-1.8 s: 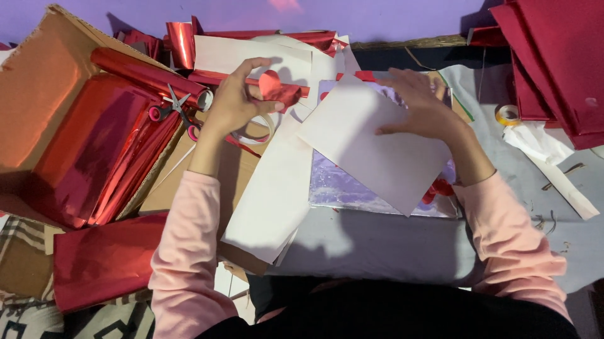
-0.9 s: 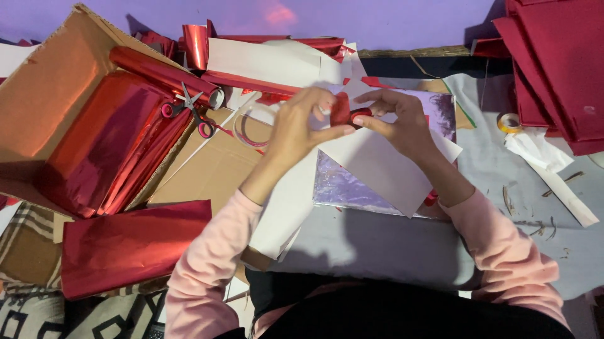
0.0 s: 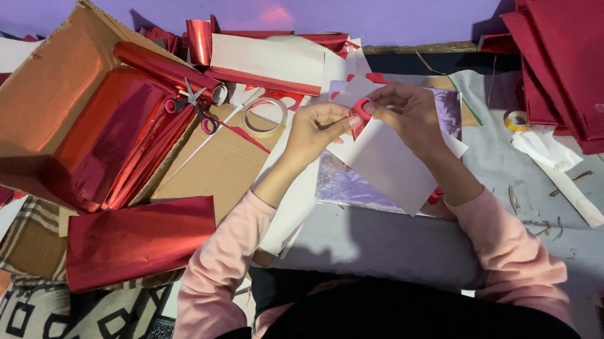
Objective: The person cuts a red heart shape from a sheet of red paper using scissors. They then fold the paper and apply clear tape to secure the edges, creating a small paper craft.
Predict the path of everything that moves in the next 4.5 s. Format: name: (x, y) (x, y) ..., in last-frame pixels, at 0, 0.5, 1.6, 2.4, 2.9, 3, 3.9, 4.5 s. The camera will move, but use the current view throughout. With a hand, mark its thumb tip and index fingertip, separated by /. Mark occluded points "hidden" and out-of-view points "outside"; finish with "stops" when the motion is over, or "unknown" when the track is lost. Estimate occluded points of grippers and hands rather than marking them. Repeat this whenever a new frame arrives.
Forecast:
folded red foil heart cutout: (361, 114) (355, 102) (358, 106) (361, 112) (367, 113) (368, 111) hidden hidden
black and pink scissors: (192, 105) (192, 105) (197, 110) (266, 145) (247, 125) (268, 142) (328, 52) (311, 55)
long white-backed red foil sheet: (292, 200) (292, 200) (292, 200) (292, 200) (292, 200) (292, 200) (414, 50) (436, 33)
left hand: (356, 122)/(353, 117) (350, 109)/(346, 108) (187, 113)/(182, 101) (285, 168)/(260, 129) (263, 135)/(252, 127) (285, 166)/(274, 152) (361, 47)/(340, 21) (359, 45)/(324, 27)
right hand: (365, 107)/(368, 100) (357, 122)/(367, 107) (363, 129)/(361, 102) (367, 129)/(362, 113) (369, 129)/(368, 111) (370, 127)/(368, 112) (372, 117)/(372, 98) (391, 89)/(406, 63)

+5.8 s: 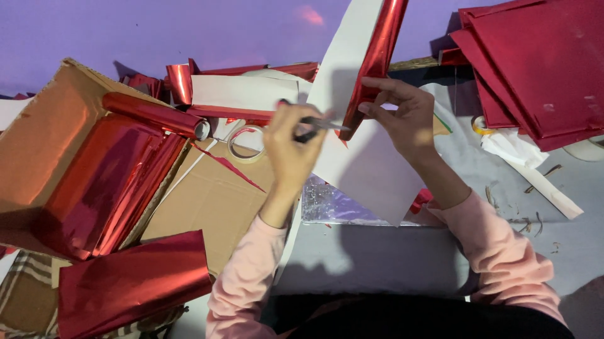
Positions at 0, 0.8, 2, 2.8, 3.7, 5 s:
black and pink scissors: (313, 124) (317, 119) (295, 133) (312, 110) (312, 126) (325, 109)
long white-backed red foil sheet: (357, 61) (349, 59) (358, 52) (338, 27) (304, 69) (404, 36)
left hand: (328, 122)/(320, 117) (340, 115)/(334, 111) (326, 122)/(314, 116) (334, 85)/(334, 83) (302, 93)/(301, 94) (362, 97)/(357, 81)
right hand: (361, 107)/(364, 83) (354, 114)/(355, 86) (351, 123)/(364, 69) (360, 109)/(369, 80) (383, 97)/(369, 89) (386, 88)/(402, 59)

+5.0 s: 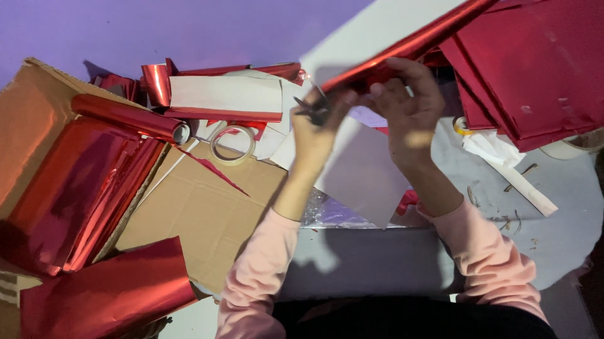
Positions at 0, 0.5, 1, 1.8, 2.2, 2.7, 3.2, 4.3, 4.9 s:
black and pink scissors: (314, 112) (327, 121) (333, 98) (335, 132) (336, 137) (325, 75) (317, 45) (288, 98) (283, 116)
long white-backed red foil sheet: (396, 40) (376, 122) (392, 123) (387, 138) (385, 138) (379, 55) (394, 34) (410, 45) (414, 55)
left hand: (352, 100)/(346, 84) (327, 139)/(343, 120) (330, 137)/(331, 85) (338, 160)/(336, 117) (336, 170)/(330, 149) (345, 100)/(346, 76) (345, 63)/(345, 57) (336, 99)/(312, 88) (322, 120)/(300, 112)
right hand: (377, 91)/(392, 62) (349, 162)/(392, 48) (377, 108)/(387, 84) (361, 133)/(365, 108) (363, 132)/(364, 108) (426, 122)/(411, 124) (366, 124)/(363, 69) (455, 55)/(441, 50) (447, 55)/(450, 41)

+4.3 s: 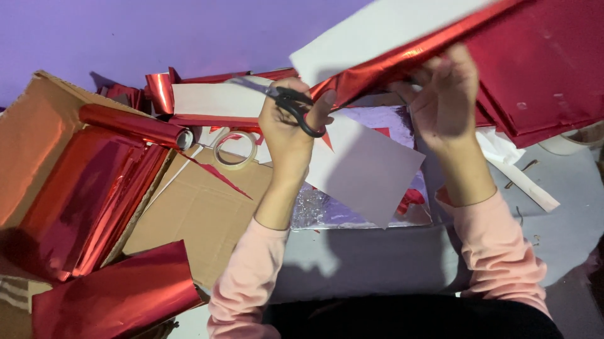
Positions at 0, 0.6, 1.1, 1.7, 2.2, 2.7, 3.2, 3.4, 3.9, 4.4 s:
black and pink scissors: (283, 99) (279, 116) (239, 104) (288, 79) (354, 123) (359, 113) (356, 110) (355, 109) (339, 118) (321, 138)
long white-backed red foil sheet: (401, 45) (406, 55) (320, 34) (442, 59) (449, 70) (441, 79) (436, 81) (444, 86) (445, 68) (431, 67)
left hand: (329, 99)/(307, 88) (318, 120)/(296, 112) (284, 102)/(261, 98) (330, 98)/(311, 78) (368, 141)/(354, 100) (383, 129)/(365, 99) (378, 123)/(366, 114) (373, 123)/(365, 113) (351, 135)/(349, 118) (331, 153)/(327, 147)
right hand: (446, 54)/(433, 49) (440, 55)/(442, 41) (548, 33)/(541, 35) (365, 107)/(367, 95) (391, 80)/(389, 81) (382, 85)/(380, 93) (379, 86)/(374, 96) (382, 87)/(376, 94) (370, 93)/(376, 92) (356, 109)/(362, 108)

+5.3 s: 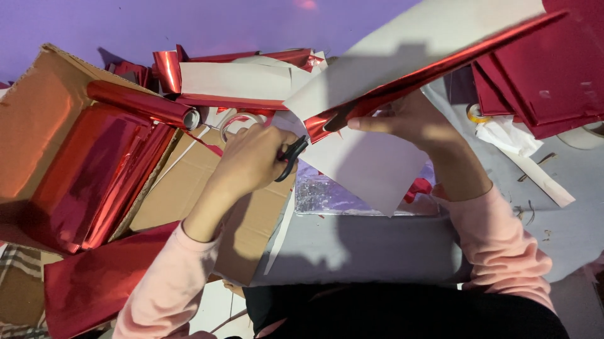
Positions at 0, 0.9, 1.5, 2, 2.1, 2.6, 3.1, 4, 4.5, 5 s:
black and pink scissors: (294, 151) (296, 160) (294, 160) (295, 161) (295, 161) (294, 164) (312, 141) (316, 126) (298, 93) (276, 90)
long white-backed red foil sheet: (415, 66) (389, 71) (375, 79) (361, 78) (360, 78) (352, 82) (405, 62) (427, 50) (406, 68) (401, 67)
small red foil teardrop cutout: hidden hidden hidden hidden hidden hidden (328, 109) (337, 164) stops
left hand: (287, 170)/(290, 156) (289, 174)/(288, 164) (288, 174)/(287, 161) (287, 171)/(294, 153) (287, 170)/(293, 152) (291, 170)/(291, 154) (314, 158)/(312, 123) (337, 139)/(312, 123) (350, 84)/(323, 84) (325, 78)/(301, 71)
right hand: (350, 129)/(359, 117) (353, 124)/(362, 121) (348, 130)/(362, 130) (339, 141)/(350, 138) (339, 141)/(350, 138) (336, 145)/(343, 141) (367, 81)/(370, 88) (391, 70)/(392, 67) (365, 86)/(372, 89) (365, 85)/(372, 88)

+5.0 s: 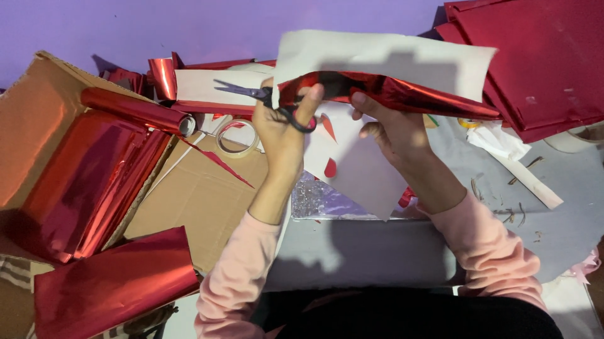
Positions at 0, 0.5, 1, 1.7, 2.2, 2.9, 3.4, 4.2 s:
black and pink scissors: (270, 98) (341, 126) (343, 120) (323, 126) (302, 137) (280, 149) (277, 158) (283, 161)
long white-backed red foil sheet: (389, 75) (396, 75) (395, 86) (388, 86) (380, 89) (365, 98) (360, 101) (358, 96)
left hand: (316, 86)/(294, 80) (356, 146)/(355, 114) (362, 133)/(362, 120) (336, 141)/(341, 124) (309, 156)/(306, 150) (274, 167)/(270, 156) (273, 166)/(272, 145) (278, 164)/(277, 142)
right hand: (356, 93)/(363, 96) (366, 88)/(373, 95) (363, 94)/(369, 98) (352, 106)/(368, 110) (336, 115)/(357, 112) (332, 137)/(348, 131) (333, 143)/(350, 134) (333, 138)/(355, 128)

